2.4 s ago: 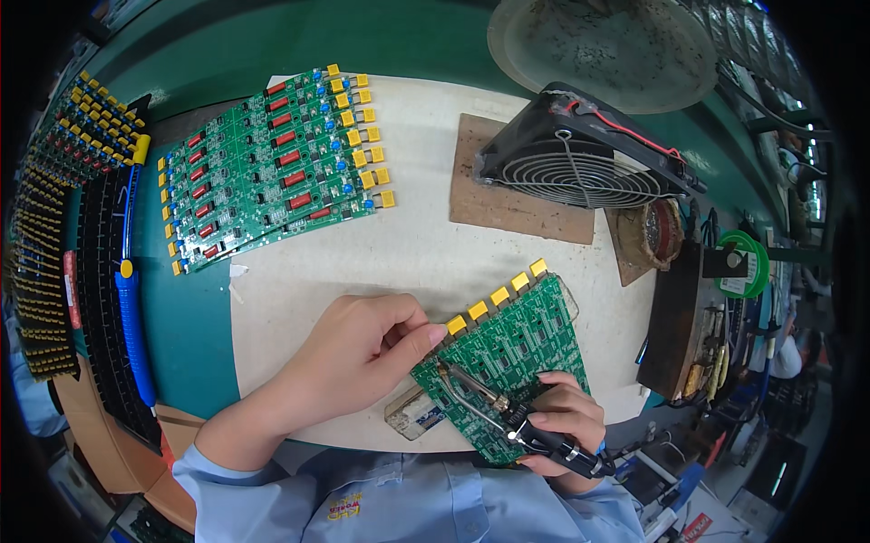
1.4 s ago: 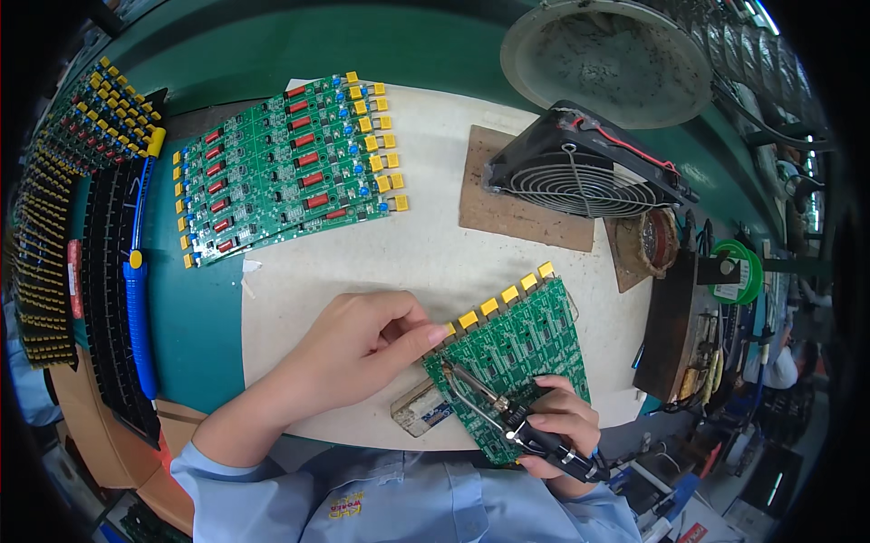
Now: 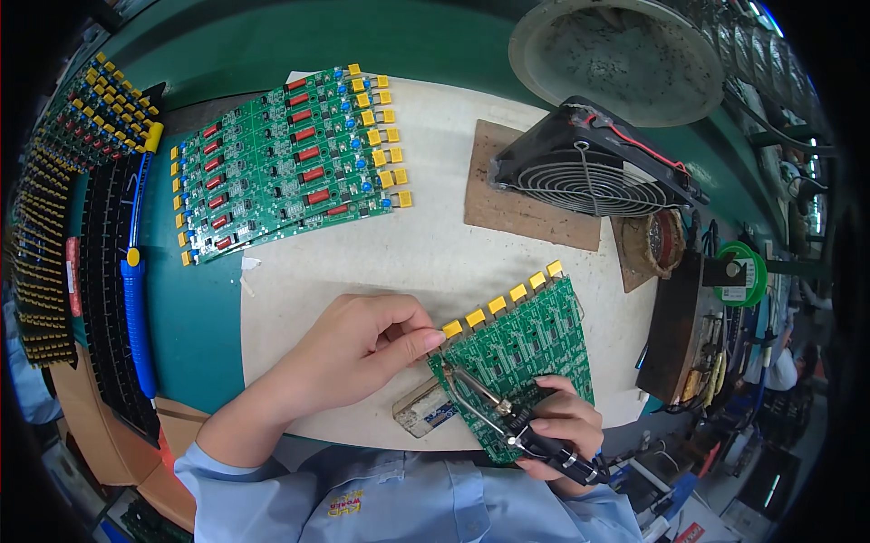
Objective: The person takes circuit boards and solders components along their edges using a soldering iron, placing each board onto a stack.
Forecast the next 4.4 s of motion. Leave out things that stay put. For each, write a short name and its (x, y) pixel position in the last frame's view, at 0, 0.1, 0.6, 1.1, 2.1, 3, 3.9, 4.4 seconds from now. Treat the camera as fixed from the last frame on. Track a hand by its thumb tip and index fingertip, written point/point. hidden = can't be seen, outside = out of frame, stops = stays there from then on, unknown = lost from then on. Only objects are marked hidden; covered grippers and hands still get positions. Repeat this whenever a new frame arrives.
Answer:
green circuit board panel with yellow connectors: (521, 364) (522, 365) (523, 364) (521, 363) (518, 368) (514, 413) (546, 379) (504, 386)
black soldering iron with solder feed tube: (527, 434) (524, 434) (520, 431) (518, 430) (649, 346) (667, 378) (574, 410) (525, 426)
left hand: (432, 342)/(420, 352) (430, 343)/(417, 354) (432, 342)/(418, 353) (430, 339)/(410, 356) (418, 334)/(399, 342) (565, 390)/(566, 373) (392, 351)/(391, 342) (398, 396)/(396, 388)
right hand: (513, 463)/(533, 426) (508, 458)/(523, 426) (505, 457)/(516, 425) (505, 458)/(517, 424) (627, 355)/(661, 329) (643, 382)/(673, 357) (542, 441)/(576, 402) (499, 459)/(521, 420)

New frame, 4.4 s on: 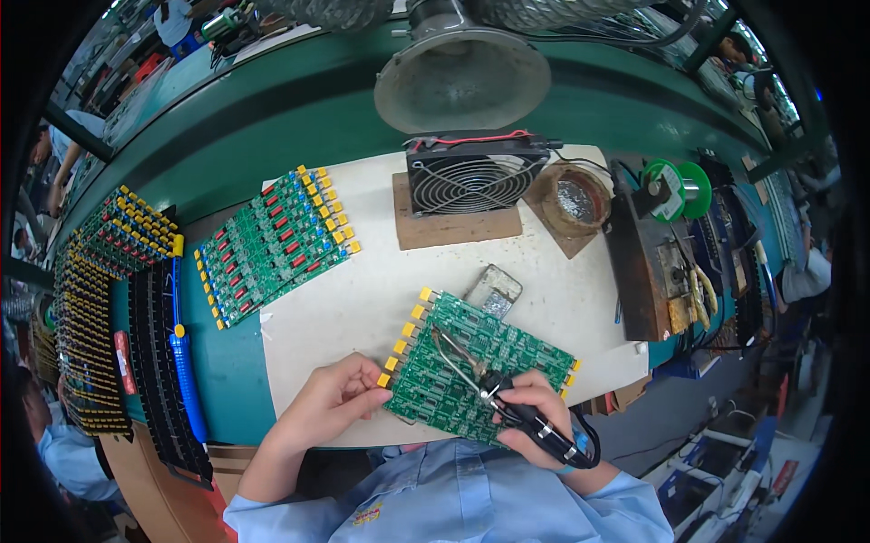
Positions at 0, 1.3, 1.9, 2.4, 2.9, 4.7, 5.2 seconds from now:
black soldering iron with solder feed tube: (506, 400) (511, 384) (511, 384) (511, 384) stops
left hand: (387, 395)/(385, 390) (427, 310)/(430, 317) stops
right hand: (494, 438)/(498, 395) (500, 418)/(511, 375) unknown

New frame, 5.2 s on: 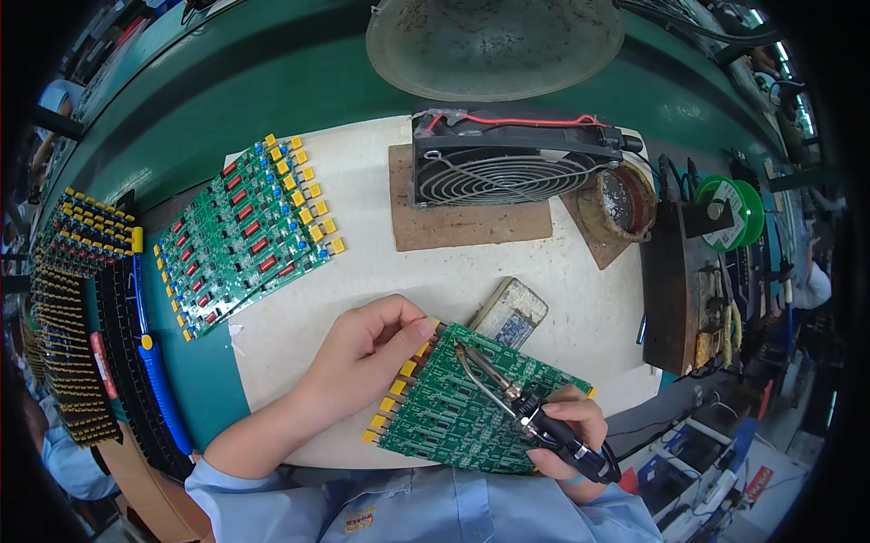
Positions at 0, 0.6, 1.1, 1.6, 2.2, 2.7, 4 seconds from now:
black soldering iron with solder feed tube: (531, 414) (520, 422) (519, 420) (536, 412) (521, 426) hidden (618, 358)
left hand: (428, 331)/(433, 340) (420, 346)/(425, 351) (419, 347)/(424, 352) (422, 346)/(427, 351) (421, 348)/(419, 360) (422, 347)/(423, 360) (418, 341)/(418, 357)
right hand: (523, 453)/(547, 408) (509, 454)/(522, 416) (507, 458)/(521, 416) (517, 456)/(540, 410) (509, 465)/(521, 421) unknown

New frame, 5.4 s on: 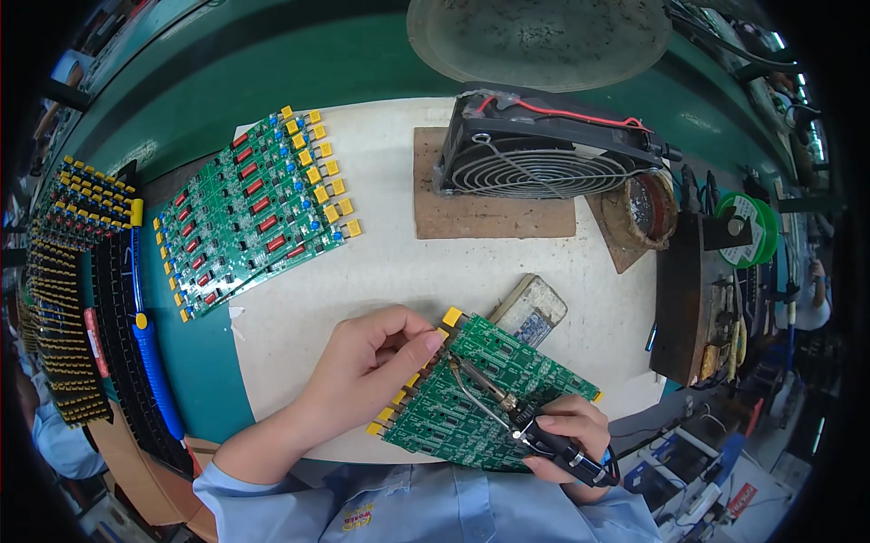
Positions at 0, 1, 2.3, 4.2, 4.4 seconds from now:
black soldering iron with solder feed tube: (530, 425) (532, 431) (526, 431) (530, 433) (564, 405)
left hand: (436, 343)/(438, 353) (423, 354)/(424, 363) (421, 356)/(427, 363) unknown
right hand: (517, 457)/(532, 420) (524, 460)/(541, 424) (518, 458)/(529, 425) (520, 463)/(536, 426) (547, 458)/(571, 414)

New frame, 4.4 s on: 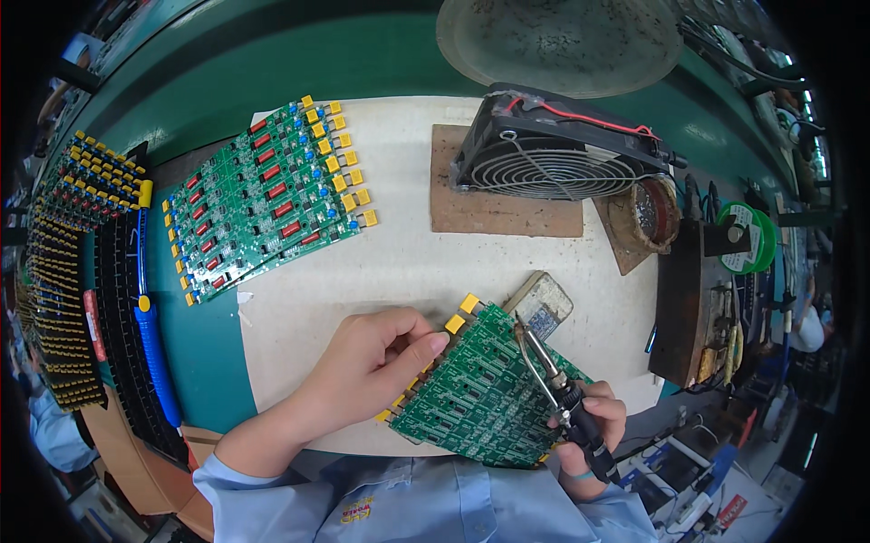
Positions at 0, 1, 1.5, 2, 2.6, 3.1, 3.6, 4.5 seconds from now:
black soldering iron with solder feed tube: (567, 400) (524, 430) (525, 431) (544, 426) (525, 435) (523, 437) (550, 427) (523, 434)
left hand: (437, 344)/(431, 358) (427, 358)/(423, 364) unknown
right hand: (549, 452)/(573, 409) (518, 458)/(529, 426) (515, 460)/(528, 425) (523, 464)/(542, 424) (514, 461)/(528, 431) (514, 463)/(527, 431) (532, 467)/(553, 427) (508, 462)/(528, 428)

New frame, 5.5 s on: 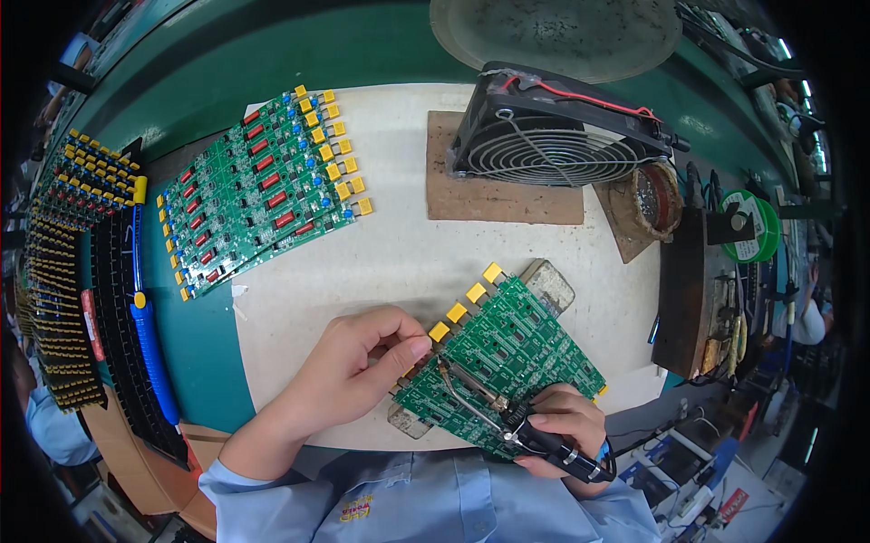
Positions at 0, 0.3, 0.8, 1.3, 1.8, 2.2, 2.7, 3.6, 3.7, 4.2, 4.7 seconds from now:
black soldering iron with solder feed tube: (523, 425) (522, 424) (525, 432) (519, 431) (518, 431) (533, 428) (517, 428) (514, 428) (514, 428) (656, 305) (516, 430)

